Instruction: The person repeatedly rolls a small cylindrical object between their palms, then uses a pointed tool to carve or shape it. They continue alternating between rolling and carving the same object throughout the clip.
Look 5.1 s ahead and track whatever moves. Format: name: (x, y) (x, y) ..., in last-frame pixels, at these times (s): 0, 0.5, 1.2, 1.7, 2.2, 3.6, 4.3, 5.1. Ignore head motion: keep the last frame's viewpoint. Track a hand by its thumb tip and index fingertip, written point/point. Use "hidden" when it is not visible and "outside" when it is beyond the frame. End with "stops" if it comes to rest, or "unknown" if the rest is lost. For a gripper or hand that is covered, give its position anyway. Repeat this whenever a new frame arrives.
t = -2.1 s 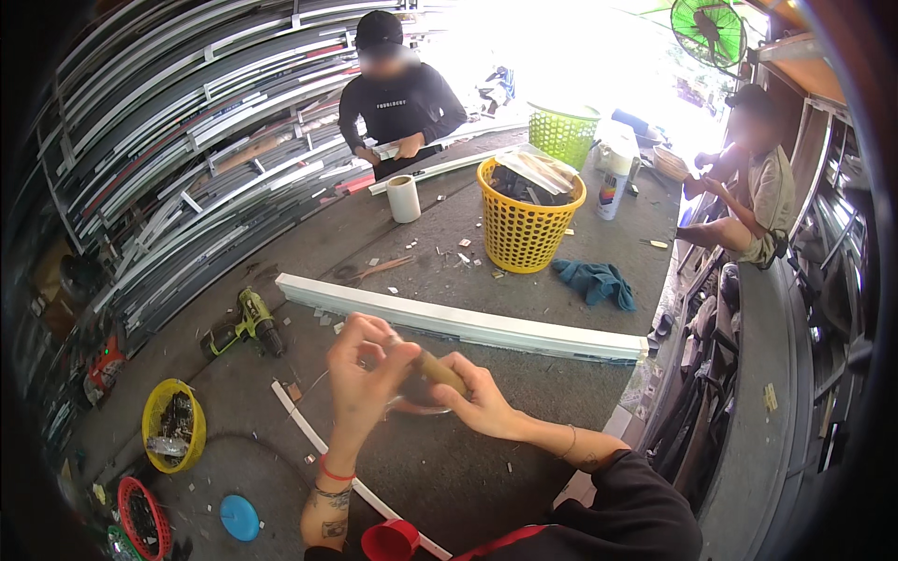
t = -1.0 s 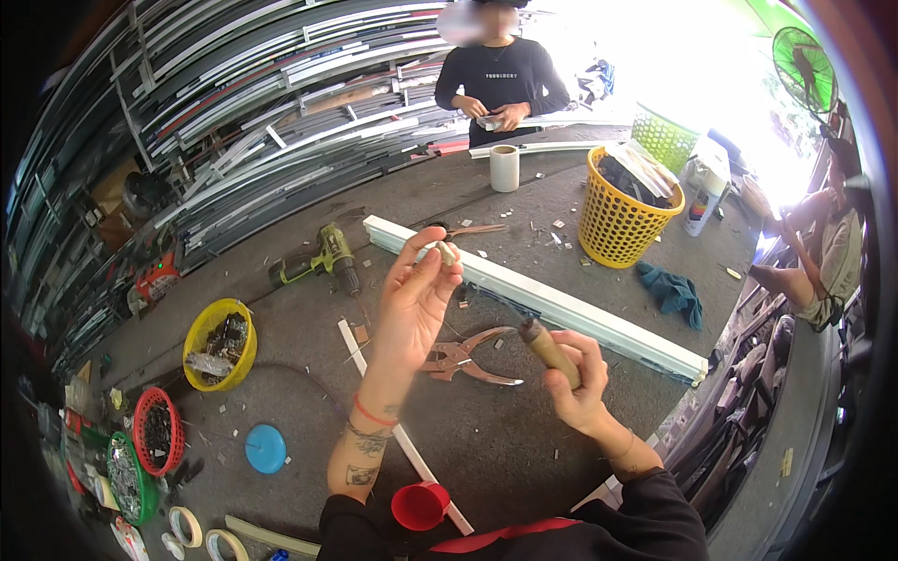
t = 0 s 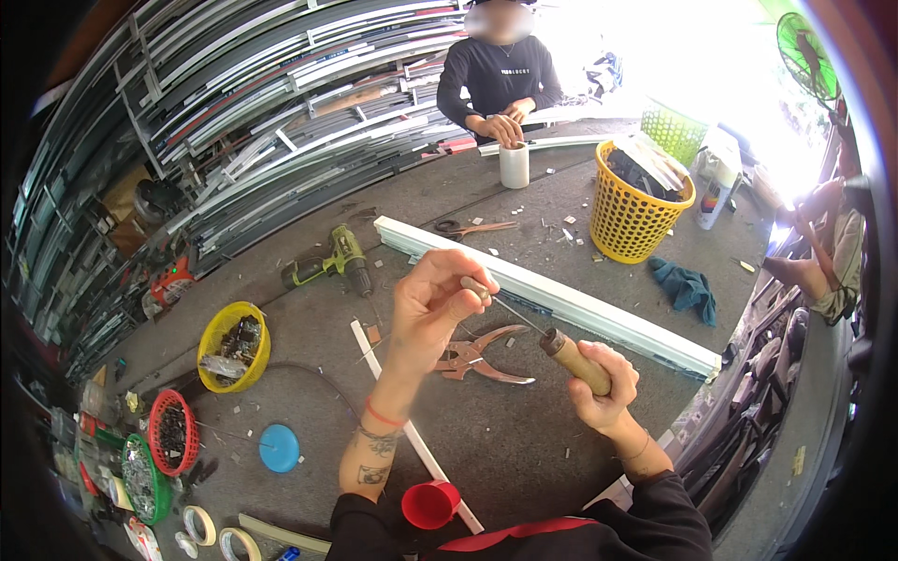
small cream cylindrical piece: (473, 286) (478, 292) (483, 291) (478, 289) (483, 292) (533, 303) (523, 315) (427, 253)
wooden-handled awl: (574, 360) (571, 363) (573, 360) (571, 359) (557, 360) (559, 343) stops
left hand: (472, 295)/(476, 273) (456, 291)/(481, 280) (459, 287)/(485, 286) (469, 293)/(484, 280) (482, 297)/(499, 289) (521, 304)/(542, 292) (521, 320)/(521, 307) (408, 256)/(436, 244)
right hand: (559, 388)/(581, 342) (553, 391)/(580, 346) (557, 380)/(581, 341) (556, 377)/(577, 338) (545, 380)/(549, 329) (550, 362)/(558, 318) (540, 368)/(555, 321) (544, 368)/(556, 321)

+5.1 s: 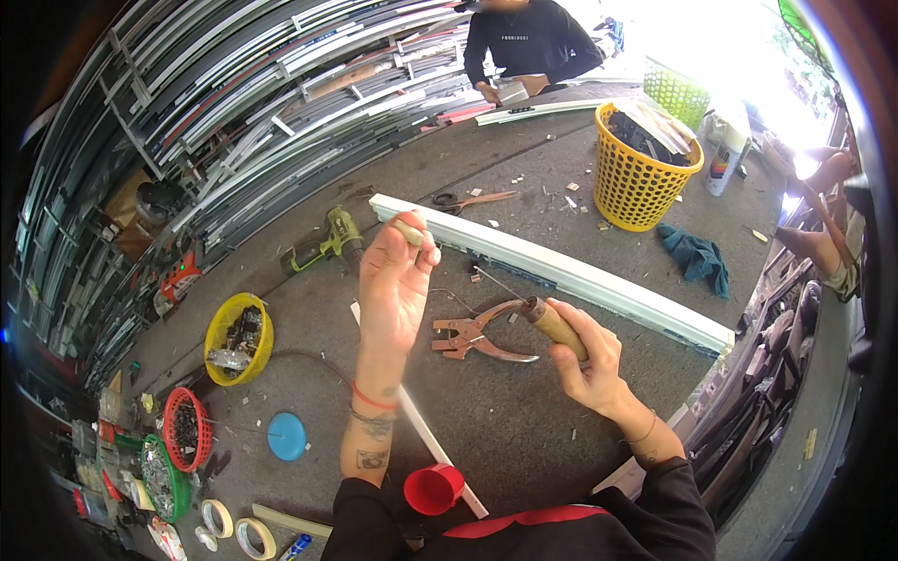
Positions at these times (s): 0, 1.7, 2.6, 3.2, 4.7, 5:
small cream cylindrical piece: (410, 233) (470, 255) (472, 254) (468, 249) (498, 267) (505, 289)
left hand: (389, 237)/(420, 222) (444, 239)/(467, 235) (449, 242)/(470, 235) (452, 246)/(460, 230) (479, 266)/(480, 235) (501, 306)/(509, 278)
right hand: (544, 348)/(554, 298) (552, 366)/(563, 315) (545, 359)/(563, 311) (548, 357)/(562, 309) (551, 359)/(570, 305) (541, 374)/(565, 313)

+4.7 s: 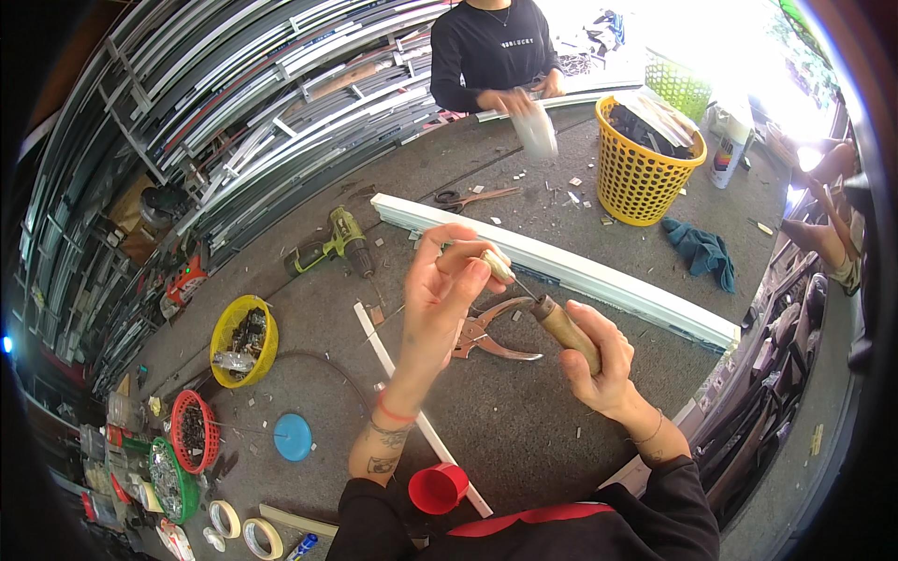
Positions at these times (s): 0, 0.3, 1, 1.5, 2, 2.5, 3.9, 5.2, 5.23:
small cream cylindrical piece: (497, 266) (503, 289) (512, 316) (512, 317) (502, 322) (486, 322) (286, 253) (419, 252) (423, 252)
wooden-handled awl: (565, 331) (561, 339) (559, 351) (558, 350) (553, 358) (545, 372) (516, 379) (559, 366) (559, 366)
left hand: (478, 266)/(479, 234) (500, 306)/(508, 278) (520, 332)/(532, 310) (519, 334)/(536, 308) (505, 340)/(531, 314) (487, 336)/(512, 311) (263, 275)/(269, 227) (385, 249)/(404, 238) (389, 249)/(409, 241)
right hand: (553, 358)/(572, 303) (543, 373)/(567, 312) (542, 387)/(558, 326) (561, 384)/(550, 324) (585, 369)/(529, 341) (578, 378)/(513, 348) (535, 392)/(504, 360) (550, 395)/(559, 335) (552, 393)/(562, 334)

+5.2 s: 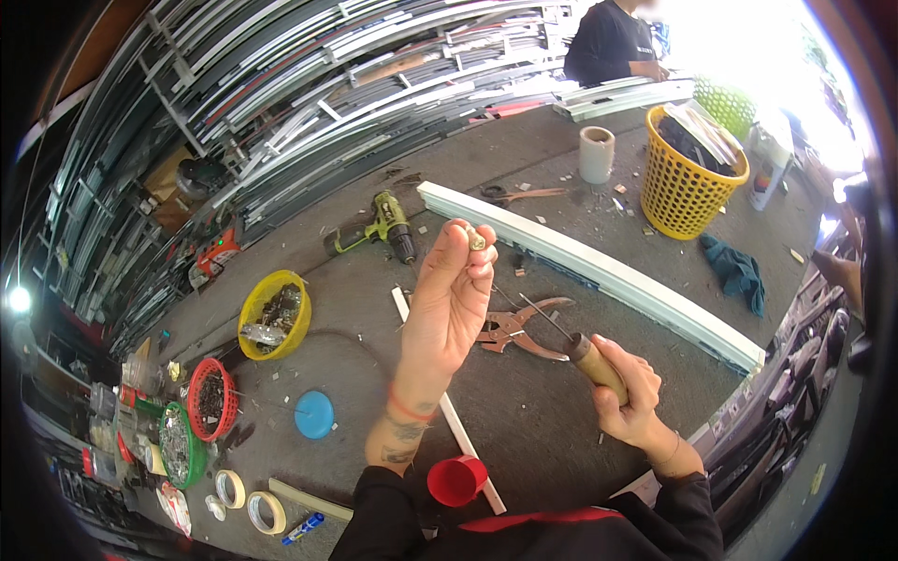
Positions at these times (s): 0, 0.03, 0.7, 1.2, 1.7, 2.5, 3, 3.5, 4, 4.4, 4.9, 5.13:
small cream cylindrical piece: (476, 240) (479, 240) (521, 261) (526, 265) (527, 256) (535, 265) (509, 253) (506, 254) (495, 253) (355, 221) (342, 228) (340, 242)
wooden-handled awl: (596, 367) (596, 367) (605, 357) (605, 350) (606, 343) (589, 339) (558, 329) (567, 330) (567, 330) (560, 336) (542, 333) (538, 331)
left hand: (442, 233)/(462, 224) (446, 234)/(466, 228) (496, 251)/(502, 248) (509, 255)/(507, 245) (522, 259)/(512, 237) (533, 270)/(505, 218) (500, 247)/(493, 233) (507, 250)/(490, 216) (476, 242)/(464, 211) (341, 222)/(343, 200) (321, 227)/(344, 207) (314, 236)/(342, 220)
right hand: (584, 396)/(600, 337) (586, 394)/(602, 335) (589, 384)/(610, 329) (594, 376)/(611, 322) (602, 363)/(611, 313) (595, 360)/(588, 316) (566, 350)/(544, 329) (573, 349)/(556, 325) (573, 349)/(552, 321) (560, 354)/(553, 324) (541, 350)/(540, 324) (537, 350)/(535, 318)

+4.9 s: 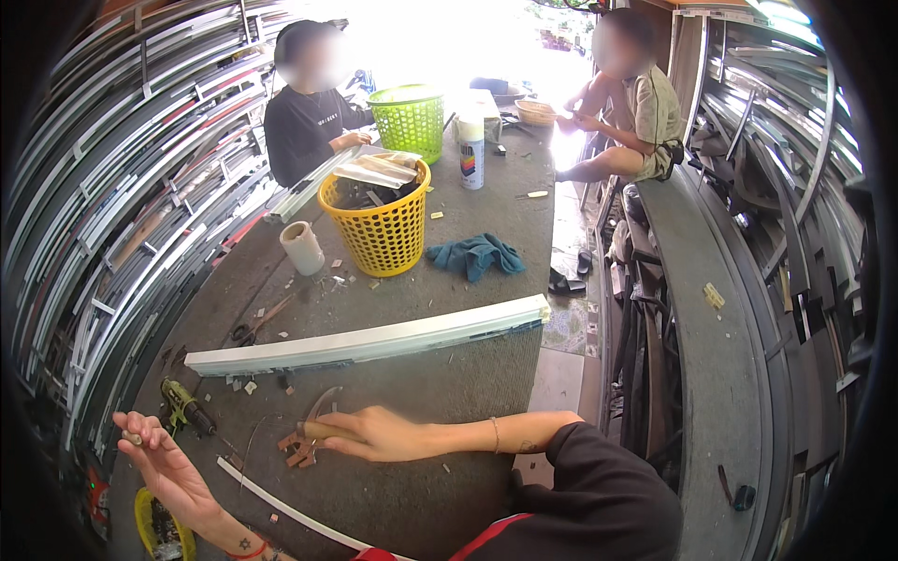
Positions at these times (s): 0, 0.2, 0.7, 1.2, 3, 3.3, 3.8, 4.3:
small cream cylindrical piece: (133, 438) (138, 449) hidden hidden hidden hidden (291, 409) (217, 423)
wooden-handled awl: (323, 431) (321, 430) (320, 431) (320, 426) (331, 399) (326, 418) (320, 429) (312, 445)
left hand: (121, 444)/(125, 421) (121, 453)/(129, 432) (132, 452)/(122, 420) (164, 448)/(151, 410) outside (615, 538)/(620, 553) (309, 412)/(316, 384) (247, 430)/(210, 395)
right hand: (329, 445)/(319, 424) (330, 445)/(314, 422) (330, 448)/(319, 422) (332, 440)/(318, 413) (339, 410)/(334, 385) (334, 429)/(323, 405) (342, 434)/(318, 406) (259, 372)/(251, 358)

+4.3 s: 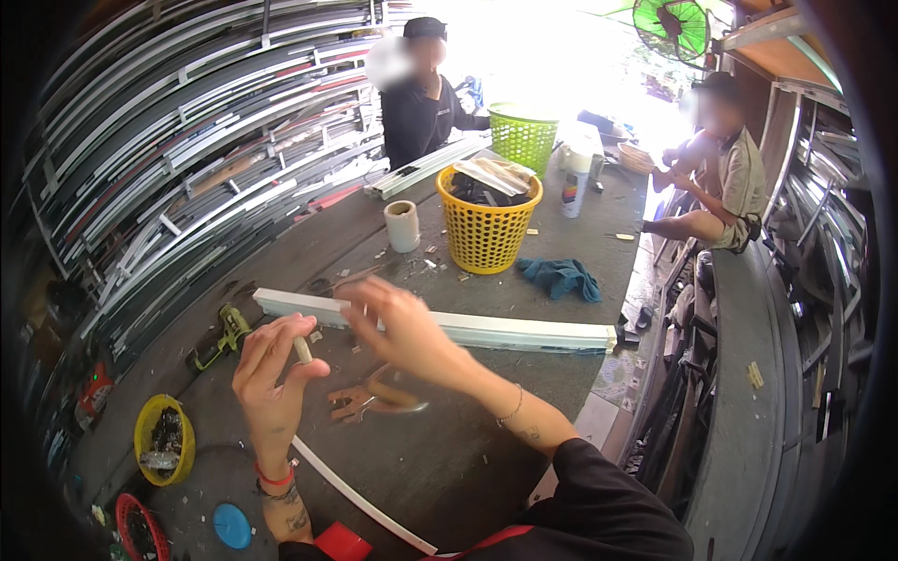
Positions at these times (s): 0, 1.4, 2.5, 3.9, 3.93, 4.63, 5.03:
small cream cylindrical piece: (302, 349) hidden hidden (305, 410) stops
left hand: (331, 364)/(304, 322) (334, 356)/(310, 296) (328, 351)/(297, 302) (337, 414)/(307, 372) (337, 416)/(307, 374) (329, 417)/(308, 381) (327, 419)/(308, 381)
right hand: (352, 318)/(347, 304) (312, 379)/(341, 375) (311, 357)/(332, 359) (287, 434)/(281, 395) (283, 432)/(281, 397) (275, 421)/(280, 399) (277, 420)/(283, 402)

